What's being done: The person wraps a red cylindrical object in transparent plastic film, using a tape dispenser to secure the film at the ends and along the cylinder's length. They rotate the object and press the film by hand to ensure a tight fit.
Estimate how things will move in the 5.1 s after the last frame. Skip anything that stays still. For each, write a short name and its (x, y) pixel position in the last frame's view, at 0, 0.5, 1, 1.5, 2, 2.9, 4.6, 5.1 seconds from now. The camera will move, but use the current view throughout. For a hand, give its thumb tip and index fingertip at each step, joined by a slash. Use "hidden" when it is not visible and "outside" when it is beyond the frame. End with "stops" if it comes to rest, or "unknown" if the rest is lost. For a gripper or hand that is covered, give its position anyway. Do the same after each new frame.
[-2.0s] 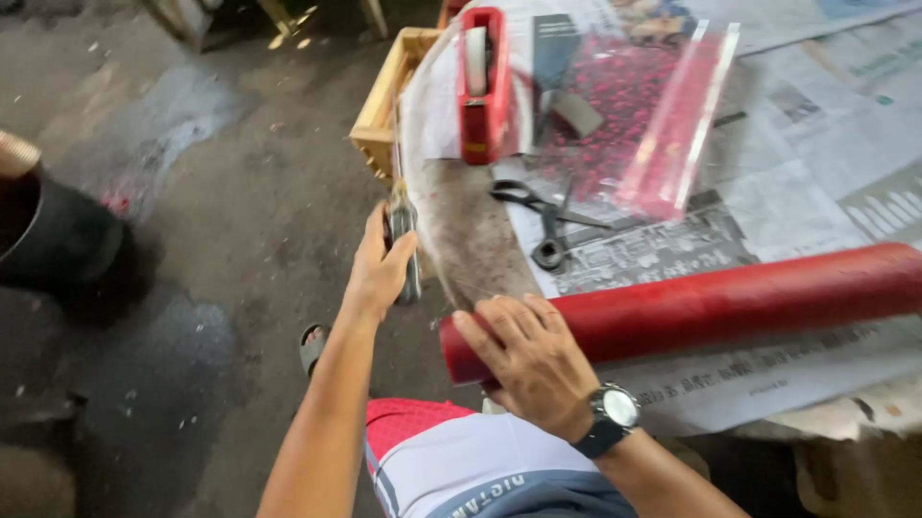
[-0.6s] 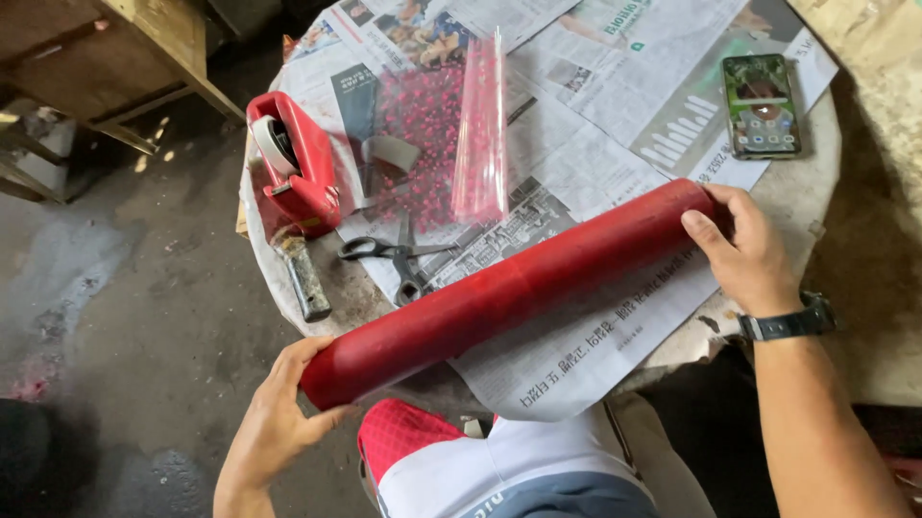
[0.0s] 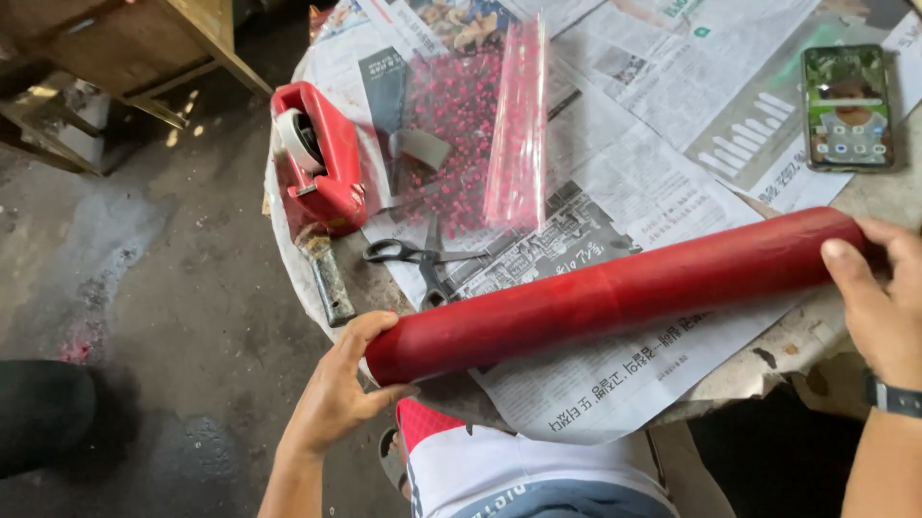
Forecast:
red cylinder: (612, 295) (591, 316) (584, 321) (589, 309) (563, 317) stops
clear dotted plastic film sheet: hidden hidden (527, 126) (516, 130) (522, 141) (461, 60) hidden hidden
stack of pink patterned film: (475, 137) (475, 137) (515, 137) (504, 147) (496, 174) (455, 206) stops
left hand: (413, 388)/(394, 320) (429, 384)/(402, 319) (436, 345)/(414, 329) (429, 318)/(408, 307) (485, 195)/(433, 122) (489, 36)/(506, 49) (361, 198)/(360, 145) (359, 141)/(326, 136)
right hand: (834, 245)/(857, 217) (482, 247)/(467, 228) (552, 186)/(575, 164) (574, 134)/(584, 131) (595, 71)/(593, 93) (514, 117)/(517, 101) unknown

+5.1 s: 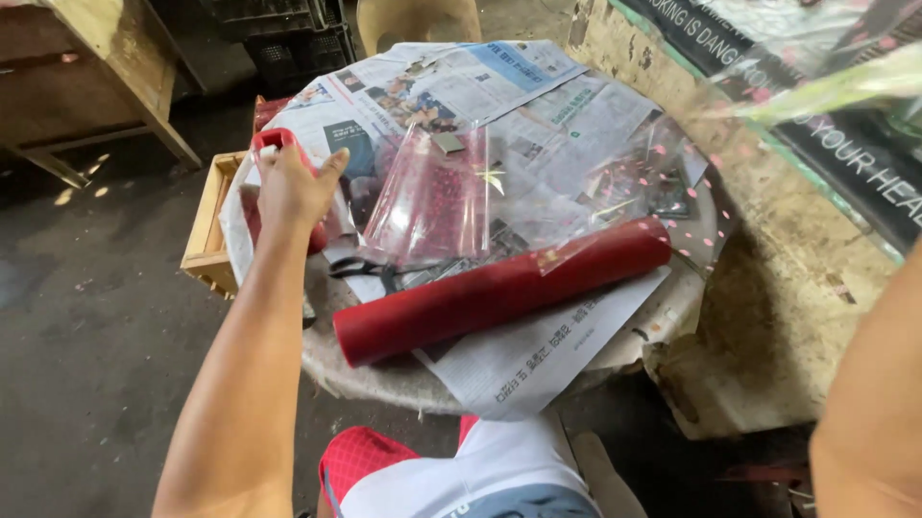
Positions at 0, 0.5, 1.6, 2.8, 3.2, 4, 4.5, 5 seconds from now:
clear dotted plastic film sheet: hidden (590, 199) (520, 292) (490, 303) (487, 288) (449, 165) (487, 229) (490, 259)
left hand: (350, 159)/(318, 158) (413, 245)/(394, 199) (325, 371)/(288, 346) (355, 338)/(368, 321) (325, 347)/(326, 337) (169, 160)/(198, 191) (297, 313)/(297, 316) (311, 334)/(311, 342)

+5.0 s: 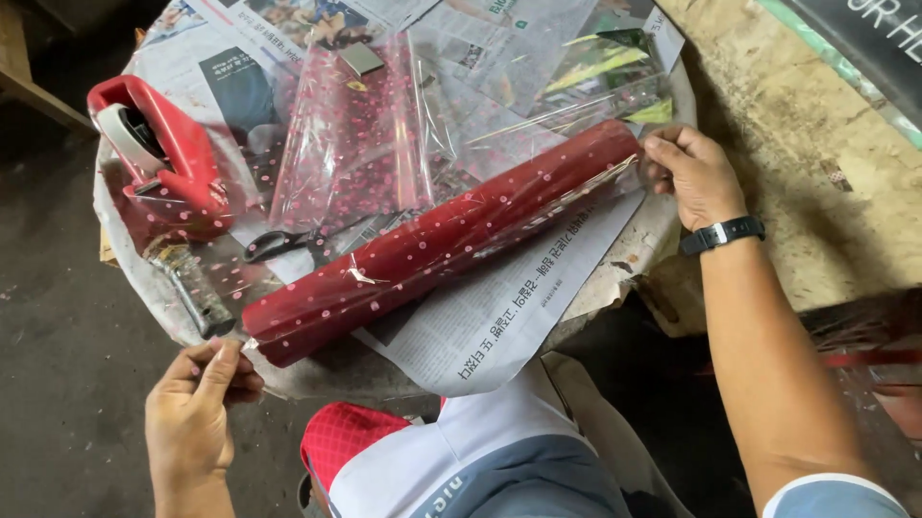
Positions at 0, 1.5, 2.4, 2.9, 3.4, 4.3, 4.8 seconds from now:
red cylinder: (447, 242) (447, 242) (447, 242) (447, 242) (447, 242) (443, 224) (440, 223)
clear dotted plastic film sheet: (432, 216) (423, 203) (416, 207) (419, 199) (423, 195) (425, 182) (427, 186)

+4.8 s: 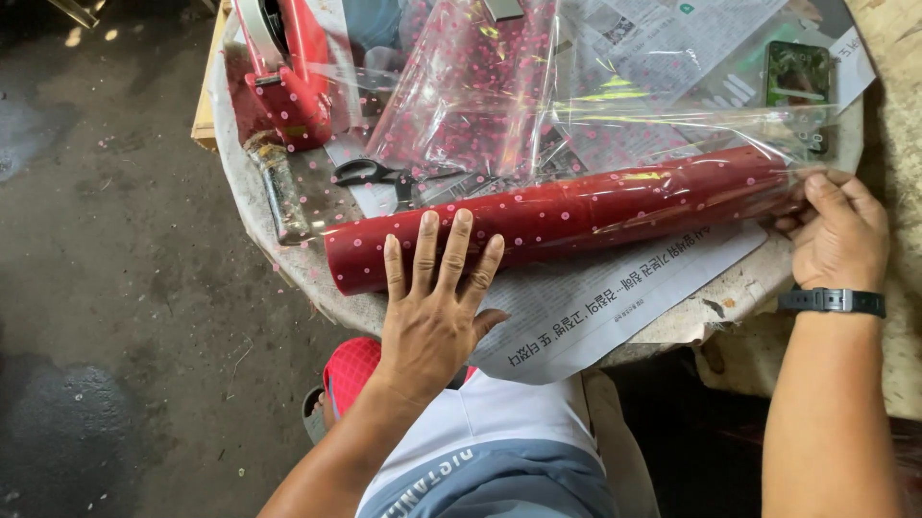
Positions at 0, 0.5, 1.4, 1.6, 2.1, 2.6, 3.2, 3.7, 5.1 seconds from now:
red cylinder: (555, 217) (549, 218) (570, 219) (582, 220) (580, 221) (576, 225) (574, 228) (576, 224) (580, 220)
clear dotted plastic film sheet: (545, 170) (539, 167) (544, 164) (571, 161) stops
left hand: (506, 313)/(502, 241) (506, 314)/(500, 239) (220, 78)/(217, 127) (283, 109)/(271, 132) (245, 46)/(236, 97) (252, 33)/(240, 55) (426, 152)/(388, 89) outside/(239, 21) (264, 122)/(270, 123)
right hand: (810, 181)/(810, 177) (858, 182)/(880, 150) (607, 220)/(604, 189) (608, 222)/(607, 187) (613, 221)/(611, 188) (612, 226)/(610, 192) (610, 228)/(606, 194) (615, 226)/(612, 191) (616, 220)/(611, 187)

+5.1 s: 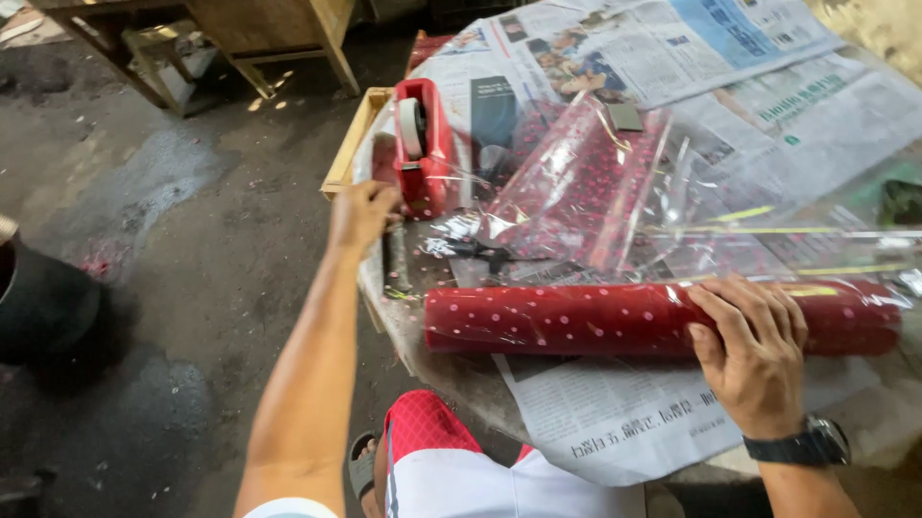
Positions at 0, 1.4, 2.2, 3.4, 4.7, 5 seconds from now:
red cylinder: (660, 319) (671, 323) (660, 325) (638, 320) (635, 359) (647, 355)
clear dotted plastic film sheet: (655, 266) (674, 279) (666, 280) (651, 272) (640, 320) (646, 318)
left hand: (396, 193)/(399, 194) (658, 363)/(667, 361) (673, 451)/(673, 417) (649, 433)/(655, 381) (467, 376)/(430, 316) (379, 372)/(346, 321)
right hand: (696, 326)/(694, 294) (708, 333)/(705, 297) (654, 340)/(704, 303) (648, 320)/(693, 284) (714, 376)/(732, 328) (711, 376)/(726, 327)

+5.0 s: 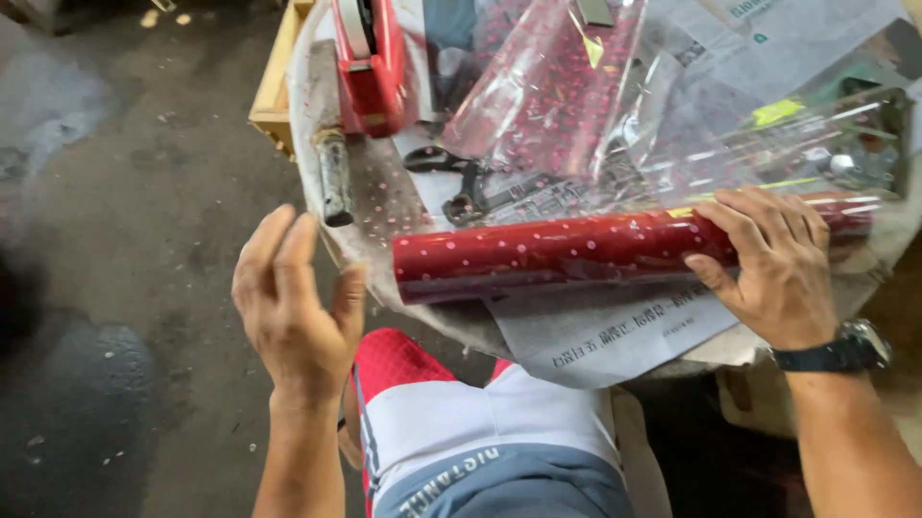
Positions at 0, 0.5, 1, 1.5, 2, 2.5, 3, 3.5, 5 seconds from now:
red cylinder: (627, 246) (628, 241) (612, 235) (643, 236) (644, 241) (616, 265) (619, 268) (648, 282) (636, 307)
clear dotted plastic film sheet: (627, 209) (648, 199) (642, 190) (669, 194) (667, 198) (643, 223) (645, 228) (664, 244) (642, 277)
left hand: (357, 271)/(310, 219) (474, 289)/(450, 213) (467, 251)/(442, 212) (477, 286)/(466, 208) (502, 300)/(482, 218) (552, 312)/(537, 228) (552, 324)/(541, 240) (498, 341)/(468, 254) (507, 373)/(496, 278)
right hand: (689, 258)/(705, 209) (707, 257)/(718, 186) (711, 215)/(714, 178) (739, 234)/(740, 178) (740, 249)/(757, 190) (727, 289)/(772, 221) (777, 282)/(783, 198) (727, 314)/(746, 238) (791, 359)/(778, 239)

